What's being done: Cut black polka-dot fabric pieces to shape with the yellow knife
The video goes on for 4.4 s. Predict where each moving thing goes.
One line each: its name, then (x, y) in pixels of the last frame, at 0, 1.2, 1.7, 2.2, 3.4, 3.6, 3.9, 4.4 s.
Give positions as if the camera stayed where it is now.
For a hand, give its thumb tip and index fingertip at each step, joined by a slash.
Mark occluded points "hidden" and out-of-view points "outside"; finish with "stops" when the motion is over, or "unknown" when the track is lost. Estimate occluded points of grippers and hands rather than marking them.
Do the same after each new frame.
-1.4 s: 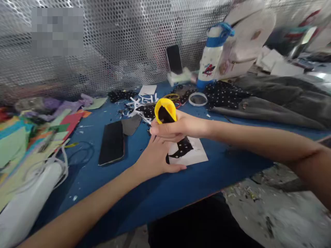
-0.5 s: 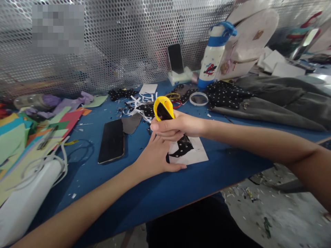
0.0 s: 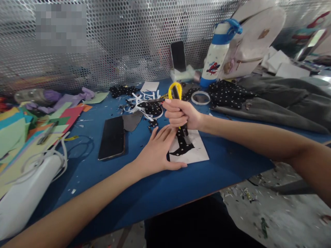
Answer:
yellow and black utility knife: (179, 114) (174, 109) (160, 122) (153, 135) (174, 111) (172, 113) (172, 113) (160, 119)
left hand: (189, 167)/(181, 126) (188, 167)/(184, 127) (187, 167)/(183, 137) (186, 166)/(182, 142) (188, 166)/(186, 131) (187, 166)/(185, 130) (187, 166)/(185, 130) (187, 166)/(183, 131)
right hand: (165, 100)/(181, 110) (157, 115)/(180, 121) (144, 144)/(166, 136) (141, 158)/(160, 145) (157, 130)/(180, 127) (157, 133)/(178, 128) (156, 131)/(177, 129) (150, 128)/(172, 127)

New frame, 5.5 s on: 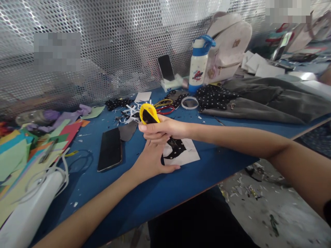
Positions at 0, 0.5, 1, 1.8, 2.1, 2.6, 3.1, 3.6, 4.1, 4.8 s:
yellow and black utility knife: (152, 121) (151, 125) (156, 118) (150, 136) (159, 119) (159, 121) (157, 118) (154, 120) (149, 129) (156, 116)
left hand: (179, 168)/(170, 138) (180, 168)/(173, 137) (180, 168)/(173, 138) (179, 168)/(176, 144) (180, 168)/(174, 133) (180, 168)/(174, 133) (181, 168)/(172, 134) (179, 168)/(172, 134) (179, 169)/(173, 140) (181, 169)/(173, 132)
right hand: (138, 131)/(163, 132) (137, 137)/(157, 137) (139, 130)/(162, 130) (138, 158)/(154, 148) (145, 130)/(165, 131) (147, 133)/(165, 133) (144, 127)/(165, 130) (143, 130)/(164, 131) (142, 144)/(161, 138) (143, 124)/(163, 128)

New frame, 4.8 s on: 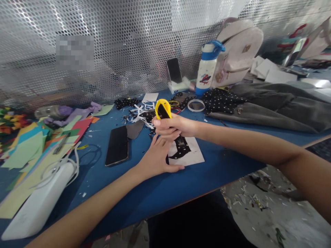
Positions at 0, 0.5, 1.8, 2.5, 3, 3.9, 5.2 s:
yellow and black utility knife: (165, 116) (163, 117) (165, 119) (160, 125) (161, 127) (165, 118) (177, 108)
black polka-dot fabric piece: (180, 149) (180, 149) (180, 149) (180, 149) (180, 149) (180, 149) (173, 141)
white paper card: (190, 152) (190, 152) (190, 152) (190, 152) (190, 152) (190, 152) (181, 144)
left hand: (186, 169)/(179, 132) (185, 169)/(179, 132) (185, 170)/(181, 134) (185, 170)/(180, 137) (185, 170)/(182, 136) (186, 170)/(180, 133) (181, 156)/(169, 131)
right hand: (153, 123)/(171, 127) (152, 123)/(170, 128) (153, 132)/(172, 133) (148, 137)/(166, 135) (150, 136)/(170, 136) (154, 131)/(171, 131) (163, 97)/(177, 109)

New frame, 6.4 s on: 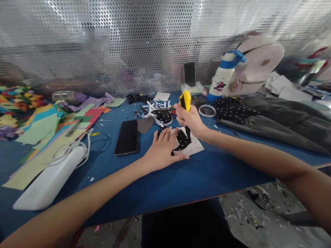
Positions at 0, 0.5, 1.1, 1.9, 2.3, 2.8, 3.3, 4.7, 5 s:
yellow and black utility knife: (186, 108) (199, 103) (210, 103) (205, 99) (205, 98) (209, 96) (224, 112) (220, 120) (220, 122)
black polka-dot fabric piece: (183, 141) (181, 137) (182, 137) (182, 137) (182, 137) (182, 139) (182, 138) (189, 145) (189, 145)
white paper card: (190, 145) (190, 142) (191, 142) (191, 142) (191, 142) (189, 144) (189, 144) (190, 153) (190, 153)
left hand: (189, 156)/(179, 129) (185, 163)/(178, 124) (185, 162)/(178, 123) (185, 165)/(179, 124) (184, 166)/(179, 129) (186, 164)/(179, 134) (187, 166)/(178, 135) (184, 175)/(186, 146) (185, 174)/(187, 147)
right hand: (173, 104)/(184, 113) (188, 97)/(195, 107) (197, 97)/(203, 110) (195, 93)/(201, 108) (194, 92)/(200, 106) (200, 90)/(204, 105) (199, 117)/(199, 125) (203, 127)/(202, 135) (203, 129)/(202, 137)

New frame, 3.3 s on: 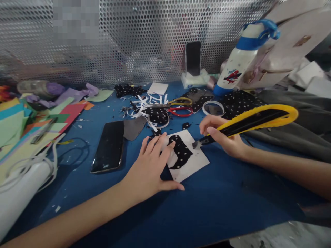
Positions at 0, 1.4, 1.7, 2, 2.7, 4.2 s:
yellow and black utility knife: (246, 123) (237, 135) (238, 138) (237, 137) (236, 150) (253, 135)
black polka-dot fabric piece: (180, 150) (189, 156) stops
white paper card: (189, 158) (190, 166) stops
left hand: (185, 192)/(175, 144) (181, 206)/(185, 161) (182, 207)/(185, 162) (181, 205)/(187, 163) (181, 201)/(187, 163) (180, 191)/(188, 165)
right hand: (205, 127)/(204, 135) (211, 143)/(208, 153) (210, 146)/(207, 155) (211, 146)/(208, 155) (207, 155)/(211, 160) (216, 144)/(214, 153)

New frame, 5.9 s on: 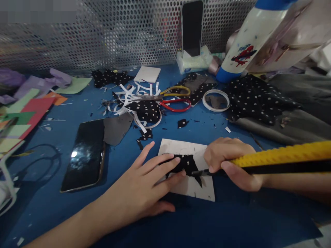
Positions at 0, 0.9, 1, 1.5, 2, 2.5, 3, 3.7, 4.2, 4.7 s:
yellow and black utility knife: (266, 162) (270, 142) (268, 150) (271, 146) (269, 140) (263, 146) (266, 176) (263, 164) (269, 155) (265, 168)
right hand: (222, 165)/(221, 175) (219, 152)/(218, 167) (217, 159)/(216, 169) (215, 162)/(214, 172) (217, 150)/(216, 166) (216, 155)/(212, 167) (218, 174)/(217, 181) (217, 164)/(214, 174) (220, 160)/(215, 169) (209, 170)/(216, 178)

